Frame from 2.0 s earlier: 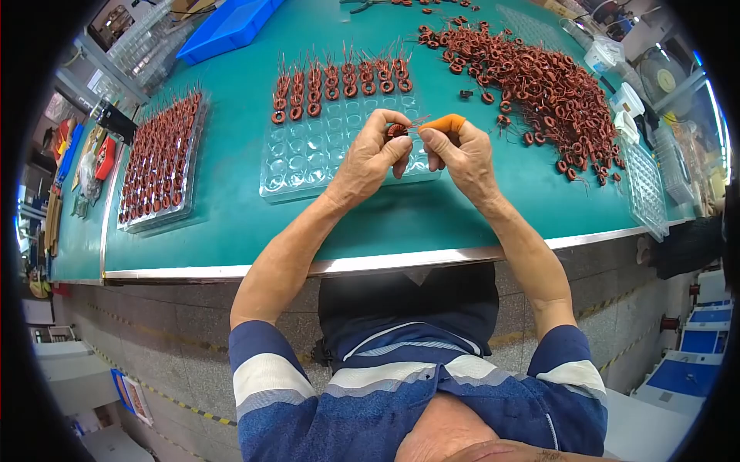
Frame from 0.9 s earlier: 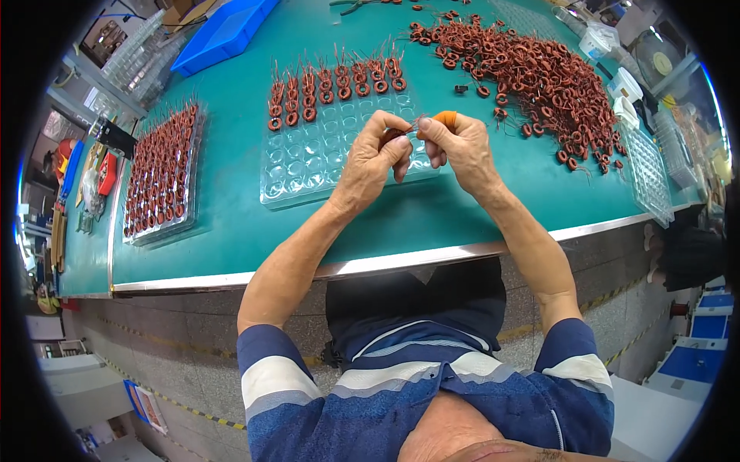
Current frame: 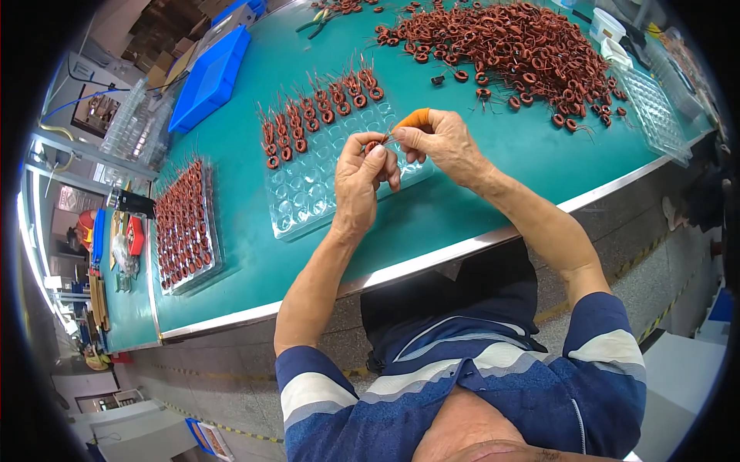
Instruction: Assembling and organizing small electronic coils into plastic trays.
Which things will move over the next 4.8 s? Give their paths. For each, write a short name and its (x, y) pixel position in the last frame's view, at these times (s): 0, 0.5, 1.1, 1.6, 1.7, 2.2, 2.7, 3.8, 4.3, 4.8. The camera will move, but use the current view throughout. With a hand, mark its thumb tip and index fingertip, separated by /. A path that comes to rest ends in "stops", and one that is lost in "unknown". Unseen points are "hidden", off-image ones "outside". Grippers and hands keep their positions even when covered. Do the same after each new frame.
copper wire ring coil: (373, 148) (360, 158) (362, 159) (359, 153) (357, 150) (405, 154) (388, 151) (360, 116) (300, 145) (307, 142)
left hand: (381, 145)/(385, 138) (371, 147)/(377, 148) (373, 145)/(383, 144) (377, 144)/(385, 140) (375, 142)/(384, 137) (367, 152)/(374, 151) (360, 145)/(365, 142) (404, 152)/(403, 144) (412, 152)/(413, 146) (417, 150)/(419, 146)
right hand: (396, 130)/(396, 133) (398, 133)/(389, 136) (407, 125)/(392, 132) (404, 118)/(393, 127) (406, 118)/(394, 128) (385, 142)/(381, 148) (394, 125)/(397, 128) (394, 88)/(390, 84) (309, 117)/(307, 110) (475, 83)/(472, 76)

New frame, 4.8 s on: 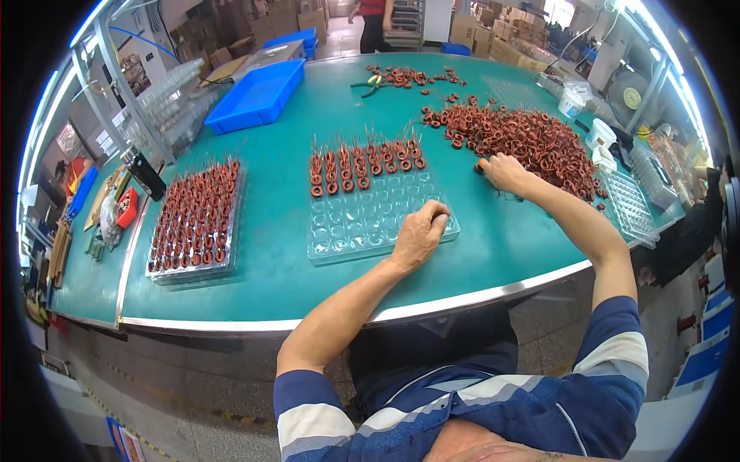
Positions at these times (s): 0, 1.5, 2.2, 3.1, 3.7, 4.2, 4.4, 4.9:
copper wire ring coil: hidden hidden (475, 147) (410, 196) stops
left hand: (446, 215)/(447, 213) (424, 217)/(426, 218) (427, 214)/(426, 215) (418, 192)/(425, 192) (402, 186)/(409, 189) (401, 200)/(404, 195) (415, 193)/(420, 189) (419, 204)/(415, 199)
right hand: (490, 174)/(488, 168) (472, 181)/(466, 169) (477, 160)/(477, 160) (426, 178)/(415, 177) (411, 192)/(414, 190) (423, 195)/(426, 193) (437, 181)/(435, 181) (429, 183)/(428, 185)

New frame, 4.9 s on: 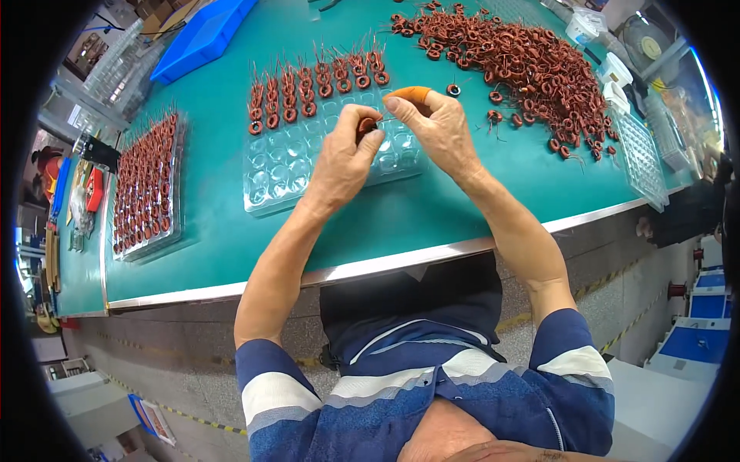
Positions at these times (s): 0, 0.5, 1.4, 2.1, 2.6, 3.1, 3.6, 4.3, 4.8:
copper wire ring coil: (367, 126) (352, 121) (349, 120) (362, 126) (364, 127) (353, 121) (371, 136) (370, 120) (367, 122)
left hand: (377, 131)/(373, 126) (363, 118)/(368, 114) (366, 118)/(364, 108) (367, 116)/(379, 125) (379, 127)/(384, 120) (364, 119)/(367, 113) (387, 144)/(376, 127) (368, 115)/(382, 115) (365, 118)/(378, 123)
right hand: (388, 106)/(390, 106) (383, 126)/(383, 116) (386, 102)/(376, 114) (400, 96)/(391, 106) (393, 103)/(390, 111) (389, 104)/(388, 120) (387, 115)/(389, 125) (391, 99)/(390, 119) (378, 118)/(383, 102)

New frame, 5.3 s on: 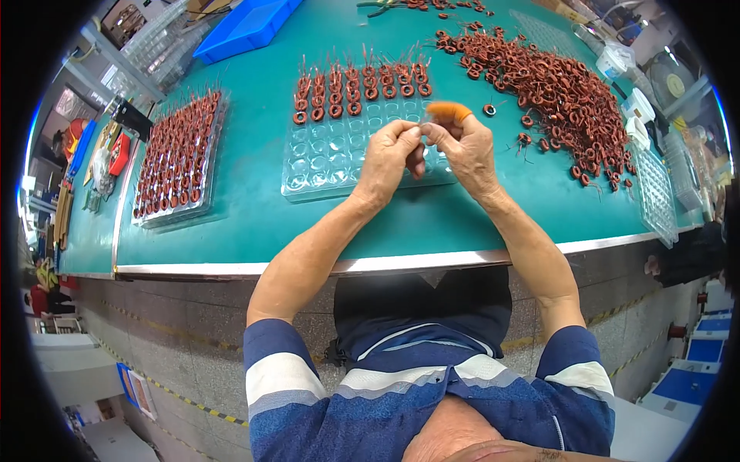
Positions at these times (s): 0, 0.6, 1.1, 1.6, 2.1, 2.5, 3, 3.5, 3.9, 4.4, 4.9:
copper wire ring coil: (416, 132) (373, 103) stops
dark ring coil: (489, 110) (489, 110) (494, 106) (430, 131) (412, 138) (450, 127) (641, 115) hidden hidden hidden hidden
copper wire ring coil: (524, 140) (524, 140) (524, 140) (524, 140) (524, 140) (524, 140) (524, 140) (524, 140) (524, 140) (472, 126) (405, 114)
left hand: (417, 128)/(426, 137) (435, 148)/(437, 137) (433, 146)/(438, 136) (421, 122)/(428, 123) (407, 121)/(424, 130) (418, 145)/(421, 139) (410, 172)/(416, 169) (404, 185)/(414, 183) (419, 173)/(427, 168) (420, 154)/(423, 138) (404, 118)/(408, 116)
right hand: (428, 125)/(431, 114) (378, 83)/(376, 77) (491, 111)/(491, 93) (434, 139)/(436, 108) (427, 133)/(426, 124) (457, 119)/(454, 121) (645, 116)/(639, 118) (653, 96)/(655, 96) (545, 131)/(540, 118) (488, 132)/(491, 125) (419, 105)/(431, 96)

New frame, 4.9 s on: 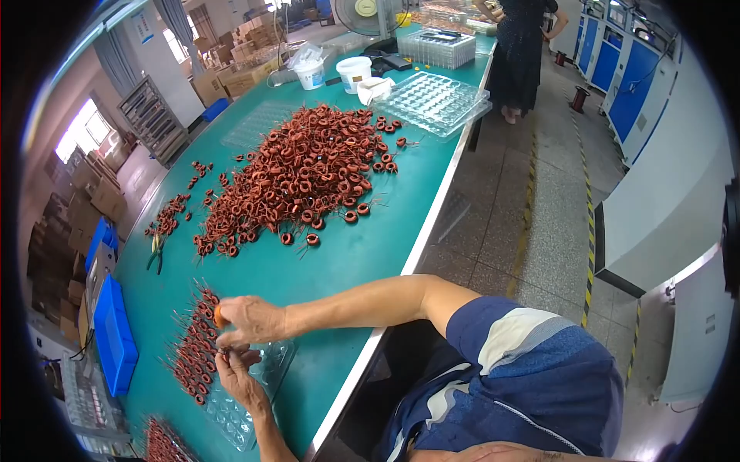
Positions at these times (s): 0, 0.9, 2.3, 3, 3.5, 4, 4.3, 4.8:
copper wire ring coil: (227, 350) (226, 320) (219, 317) (223, 320) (220, 322) (219, 313) (231, 312) (244, 314)
left hand: (229, 352)/(232, 343) (215, 324)/(223, 311) (223, 315)/(220, 305) (202, 314)/(230, 316) (215, 321)/(223, 315) (214, 313)/(219, 307) (227, 310)/(230, 307) (253, 323)/(241, 314)
right hand: (223, 340)/(224, 320) (223, 310)/(224, 304) (226, 289)/(231, 301) (224, 285)/(225, 290) (220, 294)/(225, 304) (226, 263)/(231, 272) (227, 295)/(238, 303) (238, 299)/(243, 302)

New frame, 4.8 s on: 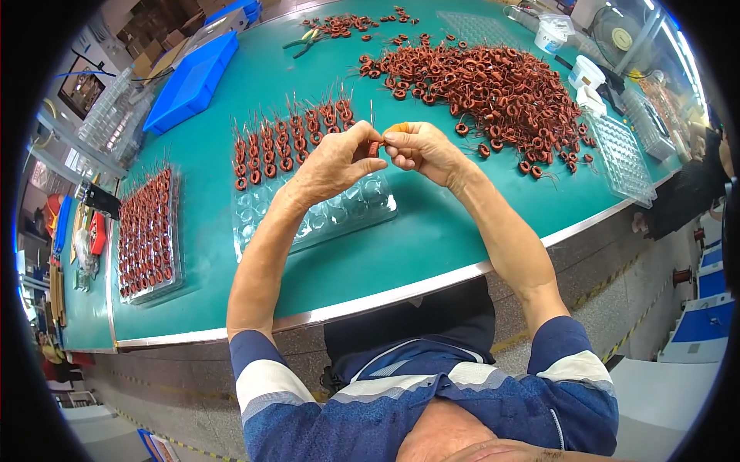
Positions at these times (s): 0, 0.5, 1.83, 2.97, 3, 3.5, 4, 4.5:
copper wire ring coil: (372, 148) (377, 152) (374, 136) (363, 135) (363, 137) (359, 160) (313, 154) (319, 155)
left hand: (382, 162)/(377, 145) (375, 170)/(376, 155) (374, 135)/(382, 133) (365, 126)/(374, 133) (367, 127)/(375, 134) (358, 145)/(366, 152) (339, 189)/(329, 176) (342, 198)/(337, 181)
right hand: (389, 131)/(387, 138) (387, 146)/(389, 150) (385, 126)/(381, 116) (406, 107)/(403, 113) (402, 110)/(400, 115) (371, 143)/(376, 138) (317, 137)/(320, 129) (328, 123)/(327, 102)

